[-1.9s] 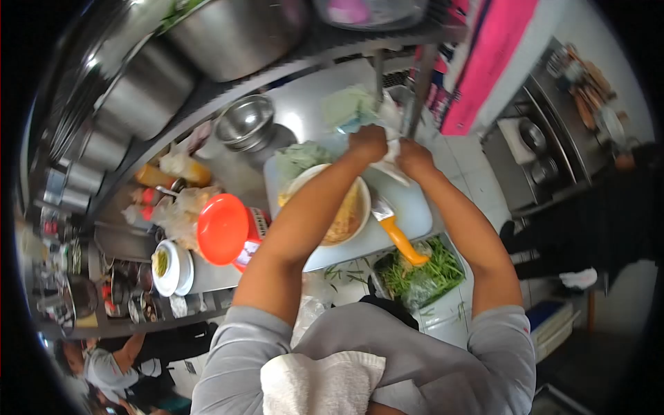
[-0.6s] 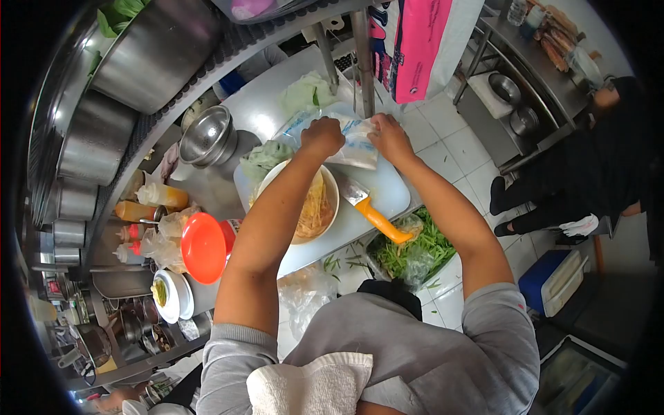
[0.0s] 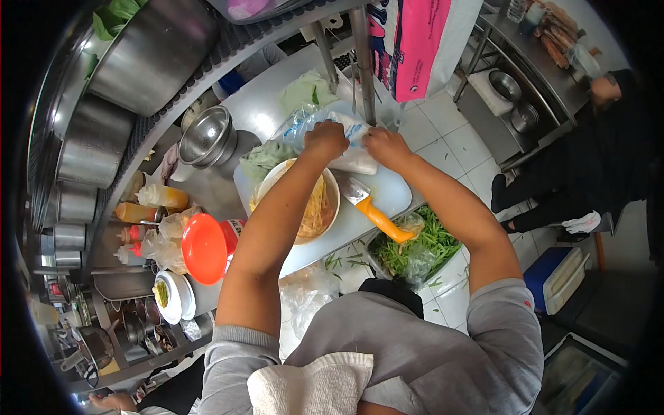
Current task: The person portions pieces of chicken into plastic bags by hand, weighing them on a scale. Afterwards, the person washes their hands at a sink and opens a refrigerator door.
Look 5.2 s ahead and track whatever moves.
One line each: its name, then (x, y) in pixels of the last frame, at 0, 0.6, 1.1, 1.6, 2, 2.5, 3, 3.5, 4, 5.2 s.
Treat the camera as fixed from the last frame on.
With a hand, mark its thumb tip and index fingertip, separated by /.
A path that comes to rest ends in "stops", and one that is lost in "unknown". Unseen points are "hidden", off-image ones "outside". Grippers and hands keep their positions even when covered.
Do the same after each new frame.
left hand: (342, 140)/(338, 133) (339, 139)/(335, 134) (335, 139)/(335, 133) (339, 140)/(336, 134) (359, 139)/(355, 131) (353, 135)/(349, 136) (351, 156)/(354, 148) (354, 145)/(348, 141) (348, 133)/(342, 134) (351, 141)/(347, 140)
right hand: (371, 145)/(370, 140) (357, 156)/(355, 151) (361, 157)/(362, 151) (365, 146)/(365, 143) (361, 135)/(362, 133) (377, 127)/(377, 132) (373, 153)/(372, 158) (364, 162)/(363, 156) (369, 166)/(370, 164) (363, 143)/(368, 135)

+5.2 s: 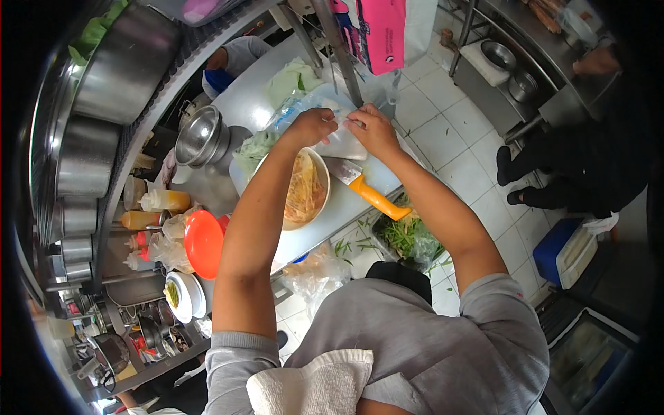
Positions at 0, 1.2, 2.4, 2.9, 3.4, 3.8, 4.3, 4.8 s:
blue-printed packet of plastic bags: (340, 133) (330, 132) (330, 121) (350, 132) (351, 141) (339, 136) (332, 139) (343, 137)
stack of clear plastic bags: hidden hidden hidden hidden hidden hidden (343, 147) (370, 104)
left hand: (335, 121)/(332, 121) (323, 109)/(324, 96) (302, 108)/(310, 104) (338, 123)/(341, 117) (343, 122)/(345, 113) (378, 171)/(365, 150) (370, 156)/(360, 143) (371, 152)/(355, 127)
right hand: (348, 121)/(352, 113) (329, 83)/(332, 79) (356, 125)/(361, 121) (354, 119)/(352, 119) (367, 120)/(372, 88) (346, 105)/(342, 99) (359, 133)/(348, 131) (416, 99)/(395, 88)

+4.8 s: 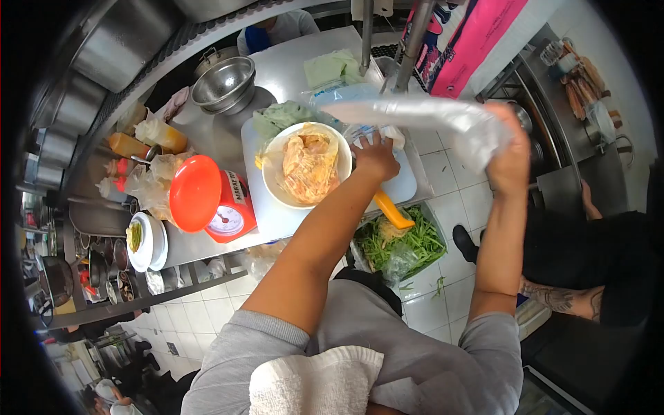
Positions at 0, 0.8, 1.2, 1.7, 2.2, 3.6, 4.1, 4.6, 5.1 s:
blue-printed packet of plastic bags: (373, 138) (375, 156) stops
stack of clear plastic bags: (441, 119) (373, 106) (369, 119) (374, 119) (370, 118) (371, 125) (376, 124) (377, 124) (361, 118)
single clear plastic bag: hidden hidden hidden hidden hidden hidden (337, 97) (322, 117) (300, 99)
left hand: (393, 162)/(385, 134) (358, 138)/(349, 123) (378, 139)/(375, 122) (385, 148)/(377, 145) (386, 126)/(379, 124) (367, 106)/(357, 110) (331, 87)/(322, 83) (318, 109)/(313, 112) (272, 100)/(279, 98)
right hand: (479, 132)/(469, 117) (426, 123)/(421, 116) (399, 141)/(393, 138) (403, 136)/(393, 140) (394, 136)/(389, 134) (375, 123)/(373, 122) (369, 120)/(362, 118) (332, 117)/(339, 101) (387, 115)/(392, 110)

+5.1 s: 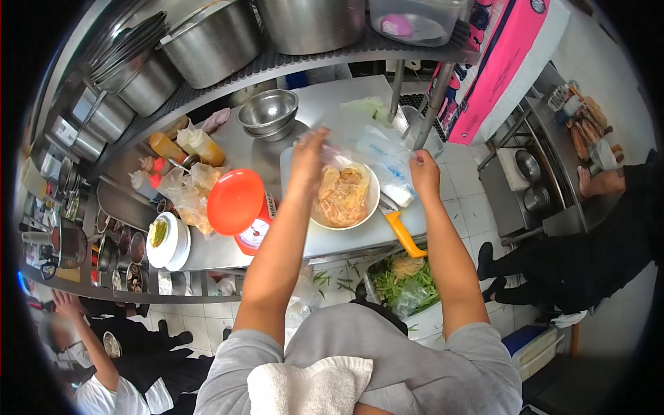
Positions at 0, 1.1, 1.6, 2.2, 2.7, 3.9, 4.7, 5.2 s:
single clear plastic bag: (348, 133) (195, 245) (233, 288) (252, 290) (221, 293) (240, 294) (250, 298) (260, 287)
left hand: (326, 130)/(329, 130) (155, 276)/(157, 263) (205, 291)/(206, 287) (232, 285)/(233, 288) (185, 310)/(186, 309) (230, 290)/(237, 285) (232, 288)/(234, 286) (248, 285)/(253, 285)
right hand: (411, 156)/(415, 152) (403, 164)/(405, 155) (308, 228)/(302, 217) (262, 274)/(260, 256) (260, 270)/(255, 272) (237, 297)/(237, 291) (258, 286)/(257, 288) (331, 187)/(329, 169)

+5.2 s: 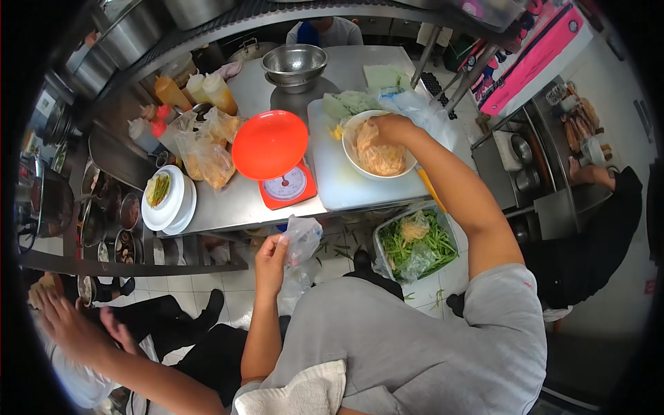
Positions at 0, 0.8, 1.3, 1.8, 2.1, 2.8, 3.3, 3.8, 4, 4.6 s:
single clear plastic bag: (301, 239) (301, 251) (297, 253) (303, 244) (300, 242) (284, 250) (289, 250) (316, 262) (334, 223) (363, 178)
left hand: (286, 237)/(290, 238) (284, 251)/(288, 253) (282, 252)/(285, 253) (265, 241)/(271, 243) (284, 240)/(290, 243) (269, 251)/(275, 253) (275, 251)/(280, 253) (304, 230)/(302, 228) (343, 182)/(337, 176) (378, 139)/(374, 123)
right hand: (374, 137)/(371, 119) (373, 162)/(376, 125) (383, 148)/(385, 136) (372, 147)/(375, 127) (370, 150)/(373, 117) (381, 144)/(375, 116) (376, 136)/(374, 117) (373, 136)/(377, 122) (380, 127)/(381, 117) (379, 143)/(380, 120)

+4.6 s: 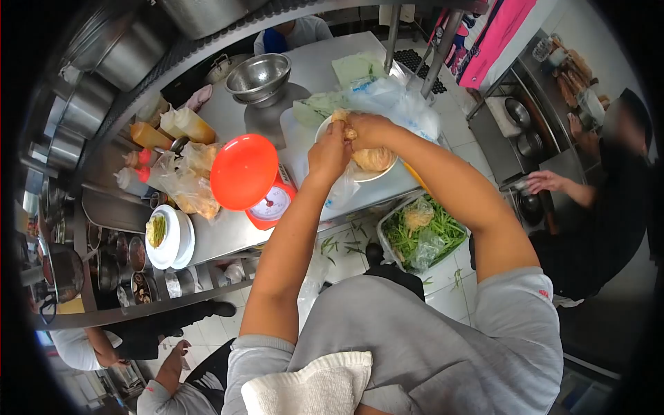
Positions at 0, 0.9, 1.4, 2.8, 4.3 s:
single clear plastic bag: (342, 187) (337, 181) (338, 177) (320, 209) (326, 185)
piece of marinated chicken: (351, 132) (351, 129) (343, 134) (379, 96) (324, 184)
left hand: (350, 142)/(343, 126) (348, 138)/(335, 121) (343, 133)/(336, 128) (321, 199)/(317, 189) (315, 164)/(319, 162)
right hand: (353, 145)/(352, 119) (361, 132)/(355, 117) (351, 140)/(334, 120) (386, 88)/(367, 83) (345, 129)/(349, 124)

